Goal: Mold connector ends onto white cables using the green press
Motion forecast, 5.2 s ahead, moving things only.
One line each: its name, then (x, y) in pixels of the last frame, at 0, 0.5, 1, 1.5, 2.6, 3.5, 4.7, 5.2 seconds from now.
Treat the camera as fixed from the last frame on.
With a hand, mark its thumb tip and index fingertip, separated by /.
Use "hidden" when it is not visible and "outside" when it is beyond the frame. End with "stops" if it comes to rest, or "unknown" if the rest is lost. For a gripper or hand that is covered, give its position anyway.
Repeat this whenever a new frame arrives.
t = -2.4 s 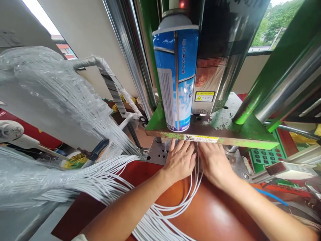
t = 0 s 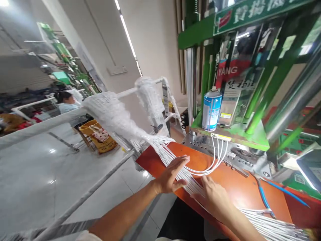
second bunch of white cables: hidden (199, 174) (195, 176) (219, 212) (205, 179) stops
metal connector jig bar: (237, 169) (237, 169) (237, 169) (237, 169) (227, 161) (223, 160) (219, 160) (218, 160)
left hand: (186, 185)/(189, 160) (204, 162)/(201, 162) (195, 157)/(197, 156) (214, 220)/(205, 217) (224, 167)/(218, 172) (223, 168)/(218, 171) (213, 161)/(212, 165) (212, 162)/(208, 162)
right hand: (199, 193)/(202, 185) (207, 177)/(212, 190) (203, 182)/(205, 188) (249, 217)/(255, 231) (232, 173)/(231, 174) (230, 172)/(228, 173) (227, 173)/(227, 172) (226, 172)/(225, 171)

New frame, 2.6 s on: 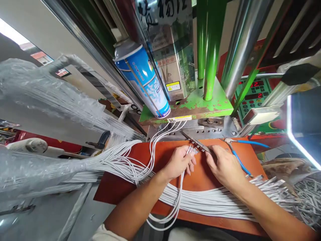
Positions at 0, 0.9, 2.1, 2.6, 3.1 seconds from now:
metal connector jig bar: (198, 143) (195, 145) (192, 146) (191, 146) (193, 149)
left hand: (197, 153)/(193, 159) (197, 153)/(193, 158) (185, 148)/(186, 153) (184, 150)/(180, 153) (184, 149)/(181, 155)
right hand: (207, 153)/(207, 153) (204, 154)/(203, 154) (202, 156)/(202, 153) (201, 157)/(200, 154) (202, 160)/(199, 156)

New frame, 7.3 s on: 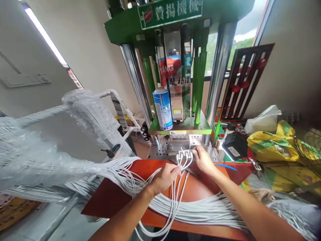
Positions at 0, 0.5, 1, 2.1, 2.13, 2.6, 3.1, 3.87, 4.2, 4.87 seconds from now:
first bunch of white cables: (182, 165) (190, 187) hidden hidden hidden hidden hidden hidden hidden hidden
second bunch of white cables: (177, 194) (177, 194) (177, 194) (182, 156) (181, 153) (179, 156) (179, 158) (178, 159) (177, 154) (177, 154)
metal connector jig bar: (185, 167) (185, 167) (185, 167) (185, 140) (184, 138) hidden hidden hidden hidden hidden
metal connector jig bar: (188, 152) (191, 161) stops
left hand: (181, 167)/(180, 176) (185, 190)/(179, 204) unknown
right hand: (194, 150)/(194, 152) (200, 162)/(200, 171) (283, 192)/(279, 196) (192, 139)/(191, 141) (190, 136)/(190, 138) unknown

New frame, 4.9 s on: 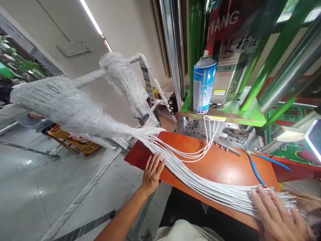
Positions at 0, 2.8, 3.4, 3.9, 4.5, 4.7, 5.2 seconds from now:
metal connector jig bar: (228, 149) hidden (221, 147) (222, 147) stops
left hand: (156, 169)/(166, 159) (227, 148)/(221, 153) (223, 155)/(215, 158) (221, 155)/(217, 158) (219, 148)/(217, 154) (217, 147)/(214, 153) (217, 145)/(213, 151)
right hand: (257, 222)/(254, 192) (219, 151)/(217, 144) (225, 155)/(223, 154) (225, 154)/(224, 152) (227, 153)/(225, 152) (228, 153)/(226, 151) (231, 152)/(227, 152)

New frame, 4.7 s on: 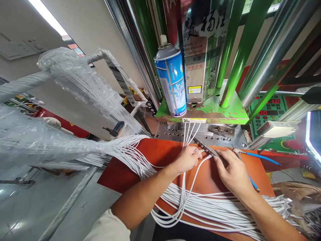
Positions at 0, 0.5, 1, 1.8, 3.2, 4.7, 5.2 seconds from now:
metal connector jig bar: (207, 149) (207, 148) (206, 151) (207, 154) (206, 155) (205, 160) (205, 160)
left hand: (203, 152)/(200, 158) (203, 149)/(200, 156) (203, 153)/(196, 155) (207, 150)/(201, 156) (199, 160)/(191, 163) (197, 125)/(197, 129) (195, 123)/(196, 128)
right hand: (216, 157)/(214, 154) (218, 155)/(214, 154) (218, 159)/(214, 160) (216, 161)/(212, 160) (214, 163)/(210, 161) (210, 119)/(210, 119) (196, 108)/(199, 105)

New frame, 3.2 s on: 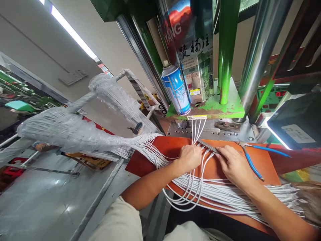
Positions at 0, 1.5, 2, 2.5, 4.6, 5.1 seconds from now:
second bunch of white cables: (197, 132) (196, 132) (196, 130) (199, 144) hidden hidden
third bunch of white cables: (198, 173) (201, 172) (201, 172) (201, 172) (202, 166) (202, 134)
metal connector jig bar: hidden hidden hidden (212, 126) (221, 144) (221, 144)
metal connector jig bar: (210, 147) (209, 152) (209, 152) hidden (201, 146) hidden
left hand: (203, 151)/(198, 155) (200, 122)/(201, 125) (198, 120)/(200, 124) (199, 136)/(206, 143) (208, 177)/(204, 167) (204, 131)/(200, 136)
right hand: (216, 154)/(214, 152) (212, 115)/(213, 116) (200, 107)/(203, 103) (217, 123)/(217, 126) (216, 154)/(212, 151) unknown

